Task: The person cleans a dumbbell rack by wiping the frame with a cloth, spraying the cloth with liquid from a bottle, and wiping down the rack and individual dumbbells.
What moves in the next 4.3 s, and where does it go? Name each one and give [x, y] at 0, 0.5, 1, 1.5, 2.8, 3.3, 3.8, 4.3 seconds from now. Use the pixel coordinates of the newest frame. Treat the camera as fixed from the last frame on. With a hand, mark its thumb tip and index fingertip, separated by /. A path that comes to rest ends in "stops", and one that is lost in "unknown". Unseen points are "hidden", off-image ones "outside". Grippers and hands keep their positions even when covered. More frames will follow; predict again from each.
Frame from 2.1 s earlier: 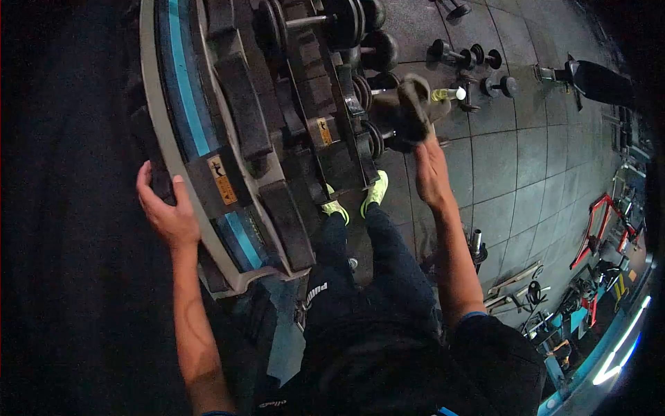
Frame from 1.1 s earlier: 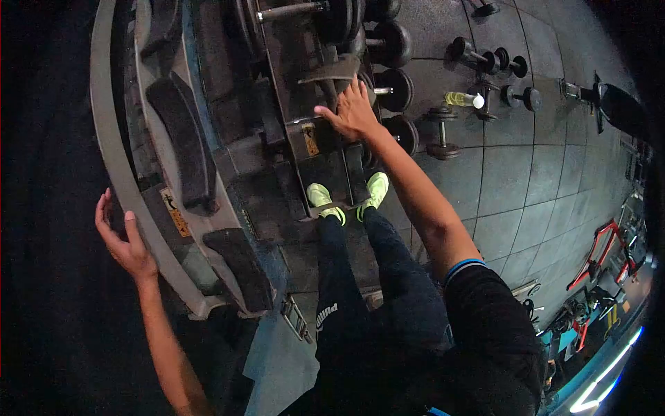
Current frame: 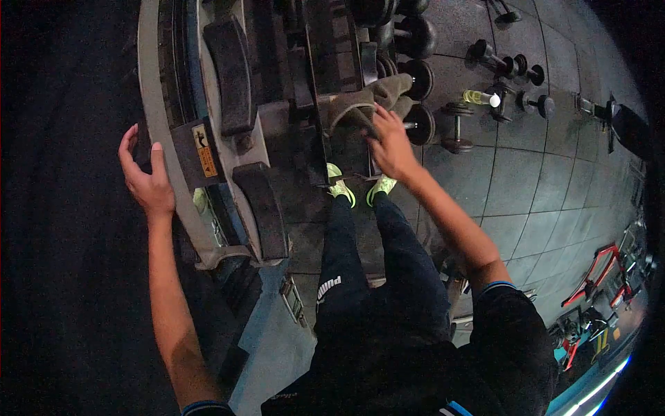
olive-brown cleaning cloth: [362, 106] [346, 145] [311, 117] [305, 114] [367, 161] [359, 123] [362, 123] [393, 167]
right hand: [360, 138]/[364, 123] [311, 201]/[311, 182] [258, 125]/[273, 106] [262, 125]/[272, 108] [348, 166]/[344, 157] [312, 144]/[329, 125] [331, 140]/[332, 121] [414, 187]/[400, 189]

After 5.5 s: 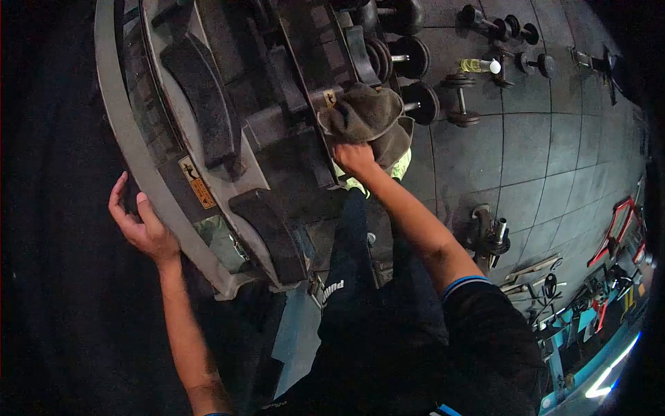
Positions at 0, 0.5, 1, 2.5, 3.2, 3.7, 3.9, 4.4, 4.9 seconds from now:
olive-brown cleaning cloth: [368, 121] [363, 108] [357, 109] [374, 129] [342, 130] [378, 207] [410, 228] [396, 139] [388, 119]
right hand: [333, 137]/[328, 123] [328, 127]/[330, 115] [330, 132]/[322, 116] [359, 175]/[358, 174] [338, 126]/[335, 107] [406, 227]/[401, 210] [441, 231]/[426, 219] [370, 183]/[387, 148] [366, 155]/[384, 125]

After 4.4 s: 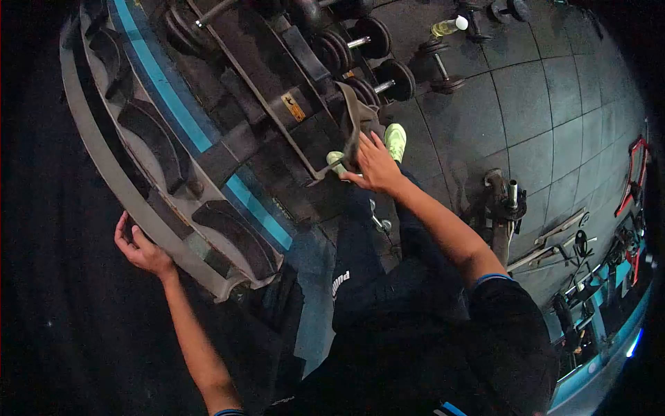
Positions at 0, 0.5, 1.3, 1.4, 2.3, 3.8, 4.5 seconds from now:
olive-brown cleaning cloth: [356, 123] [345, 106] [354, 100] [351, 96] [309, 49] [282, 91] [339, 165]
left hand: [132, 227]/[125, 215] [131, 226]/[124, 217] [131, 227]/[123, 216] [131, 228]/[124, 217] [128, 232]/[118, 221] [127, 236]/[112, 231] [128, 238]/[114, 235]
right hand: [340, 172]/[352, 134] [330, 146]/[345, 112] [339, 148]/[347, 122] [336, 143]/[344, 117] [280, 79]/[303, 50] [255, 137]/[246, 119] [354, 181]/[347, 168]

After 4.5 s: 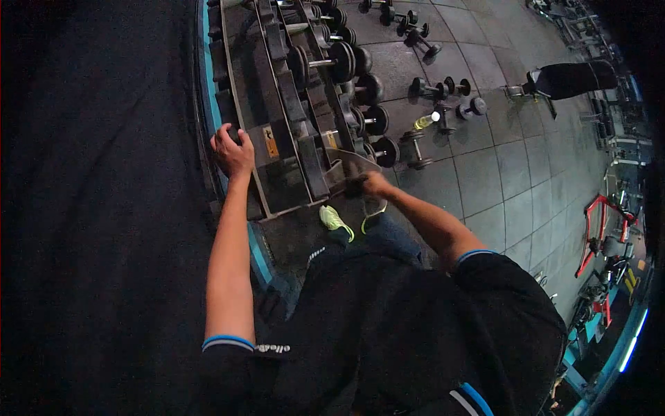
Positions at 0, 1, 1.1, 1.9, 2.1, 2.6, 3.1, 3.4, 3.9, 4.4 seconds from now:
olive-brown cleaning cloth: [355, 175] [414, 124] [371, 110] [325, 102] [320, 98] [304, 77] [306, 84] [303, 84] [311, 95] [298, 141]
black plate dumbbell with chrome handle: [321, 63] [321, 63] [321, 63] [321, 63] [321, 63] [318, 69] [318, 70] [328, 71] [417, 54] [416, 65]
left hand: [242, 130]/[229, 125] [385, 136]/[383, 117] [338, 117]/[335, 98] [306, 101]/[299, 89] [305, 99]/[295, 79] [299, 100]/[271, 77] [296, 103]/[270, 84] [296, 108]/[270, 79] [297, 113]/[270, 96] [288, 140]/[264, 139]
right hand: [363, 186]/[359, 179] [450, 122]/[442, 130] [448, 127]/[442, 125] [460, 70]/[453, 66] [400, 60]/[394, 55] [317, 80]/[310, 73] [310, 78]/[311, 75] [317, 78]/[316, 76] [406, 56]/[403, 53] [409, 64]/[408, 62]

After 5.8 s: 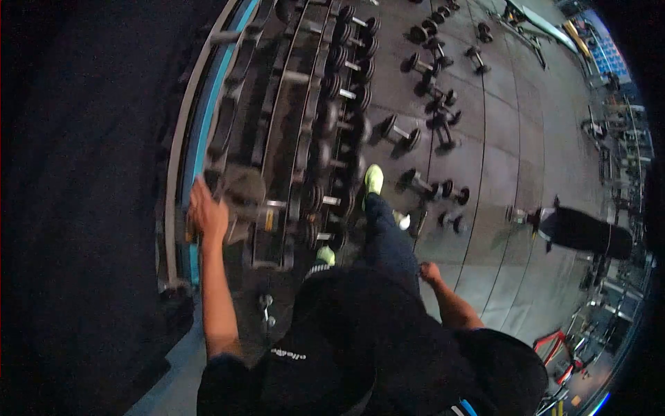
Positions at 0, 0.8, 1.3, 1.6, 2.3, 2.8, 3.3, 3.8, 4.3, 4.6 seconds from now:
olive-brown cleaning cloth: [239, 196] [241, 209] [242, 202] [223, 198] [241, 198] [260, 225] [366, 236] [371, 226] [324, 295] [323, 280]
spray bottle of yellow liquid: [401, 219] [401, 219] [401, 219] [399, 218] [413, 237] [386, 238] [352, 191] [358, 177] [352, 180] [349, 181]
left hand: [219, 198]/[199, 176] [220, 195]/[213, 184] [215, 193]/[206, 179] [197, 190]/[183, 186] [214, 195]/[201, 188] [273, 233]/[267, 224] [369, 210]/[337, 189] [360, 202]/[342, 195] [324, 286]/[314, 290] [329, 281]/[320, 284]
right hand: [418, 268]/[419, 269] [402, 329]/[406, 326] [412, 261]/[414, 260] [403, 217]/[409, 224] [419, 241]/[428, 232] [414, 214]/[423, 201] [325, 185]/[336, 175] [340, 165]/[337, 149] [332, 166]/[332, 155] [331, 168]/[332, 149]

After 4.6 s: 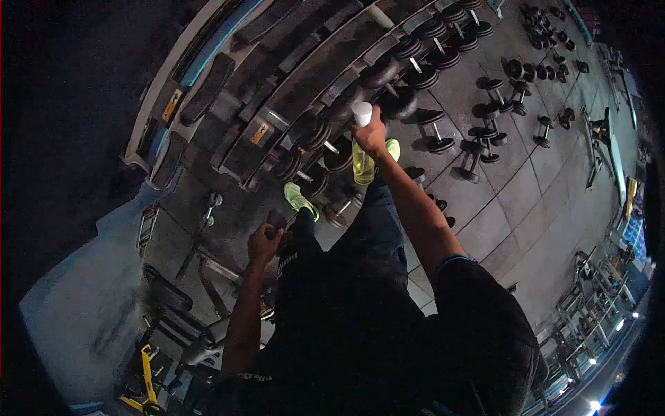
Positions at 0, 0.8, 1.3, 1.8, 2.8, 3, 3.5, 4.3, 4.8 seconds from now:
olive-brown cleaning cloth: [276, 227] [265, 237] [264, 220] [297, 185] [332, 177] [336, 180] [364, 157] [387, 134] [371, 135]
spray bottle of yellow liquid: [363, 151] [333, 116] [339, 123] [401, 140] [422, 143] [423, 142] [415, 155] stops
left hand: [281, 231]/[271, 228] [268, 240]/[262, 241] [270, 226]/[262, 227] [308, 201]/[299, 200] [339, 188]/[333, 185] [342, 189]/[340, 182] [356, 184]/[356, 167] outside outside
right hand: [354, 125]/[367, 109] [320, 85]/[326, 77] [326, 97]/[341, 82] [403, 119]/[422, 113] [424, 149]/[438, 147] [423, 150]/[439, 147] [363, 185]/[357, 157] [387, 120]/[396, 116] [382, 121]/[389, 111]

